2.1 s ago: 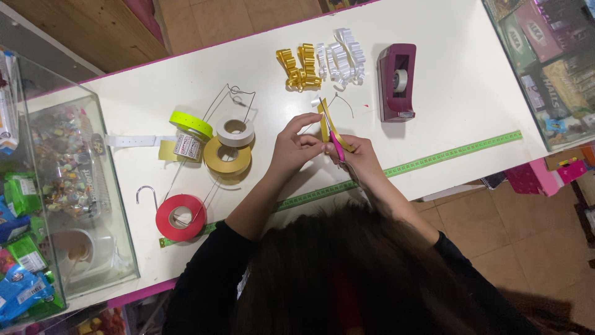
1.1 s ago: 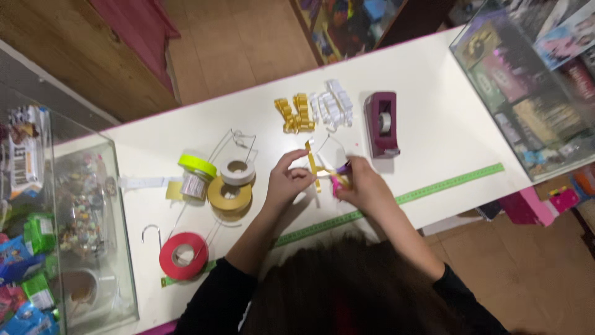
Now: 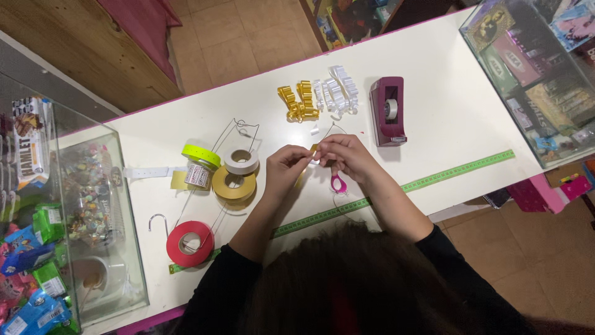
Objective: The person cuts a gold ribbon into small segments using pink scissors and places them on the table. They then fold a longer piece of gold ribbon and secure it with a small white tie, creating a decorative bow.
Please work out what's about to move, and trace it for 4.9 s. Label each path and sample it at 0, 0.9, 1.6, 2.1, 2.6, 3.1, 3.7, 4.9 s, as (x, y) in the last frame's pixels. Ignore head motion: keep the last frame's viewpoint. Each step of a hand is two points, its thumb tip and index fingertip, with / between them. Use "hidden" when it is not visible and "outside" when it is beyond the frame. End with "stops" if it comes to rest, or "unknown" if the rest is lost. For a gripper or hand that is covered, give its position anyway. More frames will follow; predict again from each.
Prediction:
thin gold ribbon strip: (313, 152) (316, 159) (317, 159) (317, 160) (313, 162) (306, 157) (316, 163) (318, 164)
left hand: (310, 158)/(310, 153) (308, 159)/(314, 162) (309, 161)/(316, 158) (317, 161)/(319, 156) (314, 158)/(314, 159) (303, 150)/(306, 150) (320, 166)/(323, 160) (317, 162)/(316, 155)
right hand: (321, 145)/(316, 148) (323, 162)/(321, 147) (324, 161)/(325, 145) (319, 149)/(335, 144) (315, 153)/(333, 157) (310, 169)/(308, 174) (322, 161)/(321, 160) (320, 153)/(318, 149)

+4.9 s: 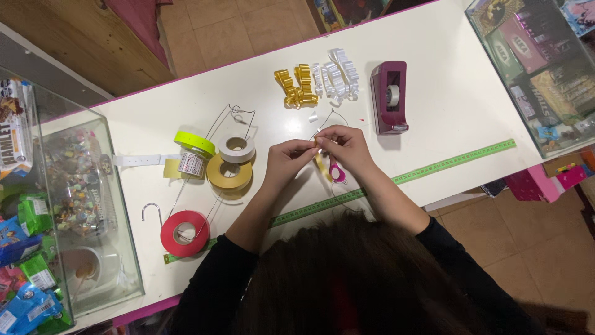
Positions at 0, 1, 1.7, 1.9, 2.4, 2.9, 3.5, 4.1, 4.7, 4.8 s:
thin gold ribbon strip: (318, 153) (311, 154) (314, 143) (314, 143) (314, 145) (319, 152) (314, 157) (306, 152) stops
right hand: (320, 141)/(319, 137) (320, 146)/(325, 139) (317, 148)/(332, 140) (317, 149)/(332, 141) (317, 147)/(329, 138) (321, 142)/(341, 137) (316, 145)/(337, 160) (320, 142)/(331, 143) (317, 154)/(314, 150) (317, 152)/(315, 149)

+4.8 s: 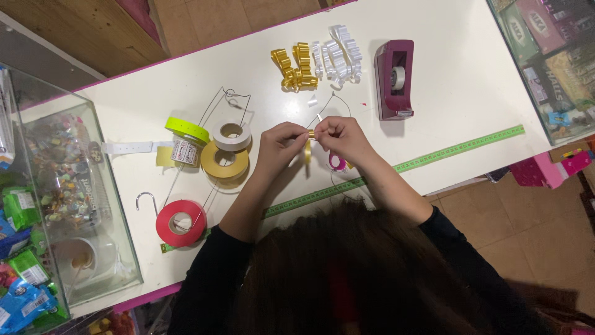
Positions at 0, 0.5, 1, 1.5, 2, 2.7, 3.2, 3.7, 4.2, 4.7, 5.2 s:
thin gold ribbon strip: (309, 141) (310, 138) (311, 138) (313, 135) (314, 135) (309, 134) (314, 132) (321, 113) (330, 136) (334, 142) (333, 148)
left hand: (307, 134)/(310, 133) (313, 140)/(307, 131) (311, 135)/(312, 125) (308, 136)/(311, 126) (311, 138)/(314, 130) (304, 133)/(307, 128) (315, 143)/(313, 138) (307, 138)/(309, 128) (309, 138)/(313, 132) (319, 149)/(324, 145) (317, 151)/(322, 147)
right hand: (317, 139)/(314, 136) (319, 131)/(317, 129) (318, 132)/(317, 130) (317, 129)/(317, 129) (317, 128)/(319, 128) (316, 132)/(314, 126) (317, 126)/(319, 118) (335, 117)/(335, 109) (352, 151)/(354, 149) (342, 153)/(348, 146) (342, 157)/(344, 151)

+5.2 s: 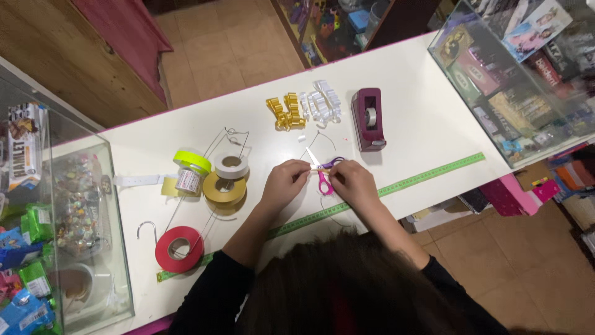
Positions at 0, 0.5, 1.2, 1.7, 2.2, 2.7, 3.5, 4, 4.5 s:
thin gold ribbon strip: (321, 171) (364, 117) (398, 123) stops
long wide gold ribbon: hidden hidden hidden hidden hidden hidden (319, 169) (358, 139) (360, 137)
gold ribbon roll: (224, 188) (224, 188) (224, 188) (224, 188) (222, 179) (233, 179) (253, 175) stops
white ribbon roll: (232, 165) (232, 165) (232, 165) (232, 165) (232, 165) (236, 158) (266, 156) stops
left hand: (307, 173)/(311, 169) (304, 169)/(307, 166) (289, 167)/(292, 163) (214, 215)/(217, 200) (221, 198)/(229, 181) (263, 189)/(263, 163) (277, 188)/(277, 177) (273, 182)/(271, 170) (270, 191)/(274, 174)
right hand: (330, 180)/(331, 175) (375, 121)/(372, 120) (417, 108)/(421, 106) (273, 198)/(267, 195) (240, 217)/(225, 208) (255, 196)/(256, 193) (350, 159)/(351, 159) (429, 104)/(428, 112) (437, 99)/(433, 106)

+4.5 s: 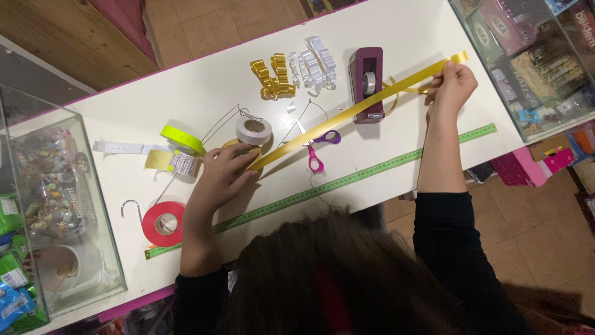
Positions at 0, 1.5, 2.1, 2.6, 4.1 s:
pink and purple scissors: (313, 145) (308, 169) (279, 168) (276, 162) (276, 158)
long wide gold ribbon: (356, 110) (349, 104) (332, 104) (334, 103) (332, 111)
gold ribbon roll: (238, 152) (235, 157) (218, 159) stops
left hand: (254, 173)/(259, 154) (249, 159)/(248, 145) (235, 148)/(236, 140) stops
right hand: (451, 62)/(446, 71) (313, 186)/(309, 175) (276, 178)/(271, 172) (271, 168)/(266, 164) (270, 163)/(267, 166)

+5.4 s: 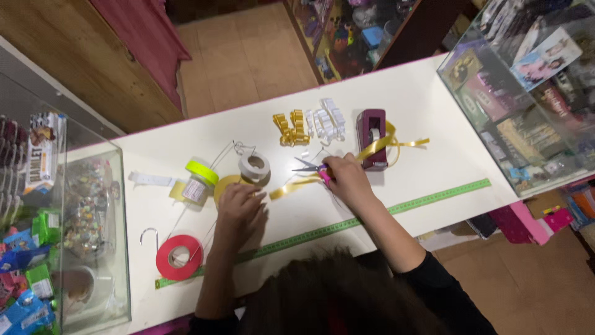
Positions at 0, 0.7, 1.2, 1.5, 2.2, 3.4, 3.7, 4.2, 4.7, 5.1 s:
pink and purple scissors: (319, 169) (299, 177) (320, 180) (331, 169) (350, 147) (361, 167) (358, 167) (342, 203) (337, 204) (336, 202)
long wide gold ribbon: (364, 154) (361, 160) (311, 195) (313, 197) (329, 149) (339, 130) (353, 137) (333, 117) (344, 141) (336, 162)
left hand: (264, 206)/(266, 196) (298, 185)/(302, 182) (291, 161)/(292, 160) (304, 143)/(291, 142) (325, 197)/(324, 183) (333, 183)/(324, 158) (332, 188)/(330, 180) (310, 164)/(304, 151) (318, 167)/(313, 154) (317, 168)/(312, 155)
right hand: (328, 181)/(324, 163) (307, 182)/(306, 170) (307, 186)/(315, 167) (311, 184)/(320, 171) (329, 149)/(342, 146) (335, 177)/(346, 170) (333, 171)/(346, 165) (328, 209)/(328, 203) (322, 215)/(323, 202) (322, 215)/(323, 202)

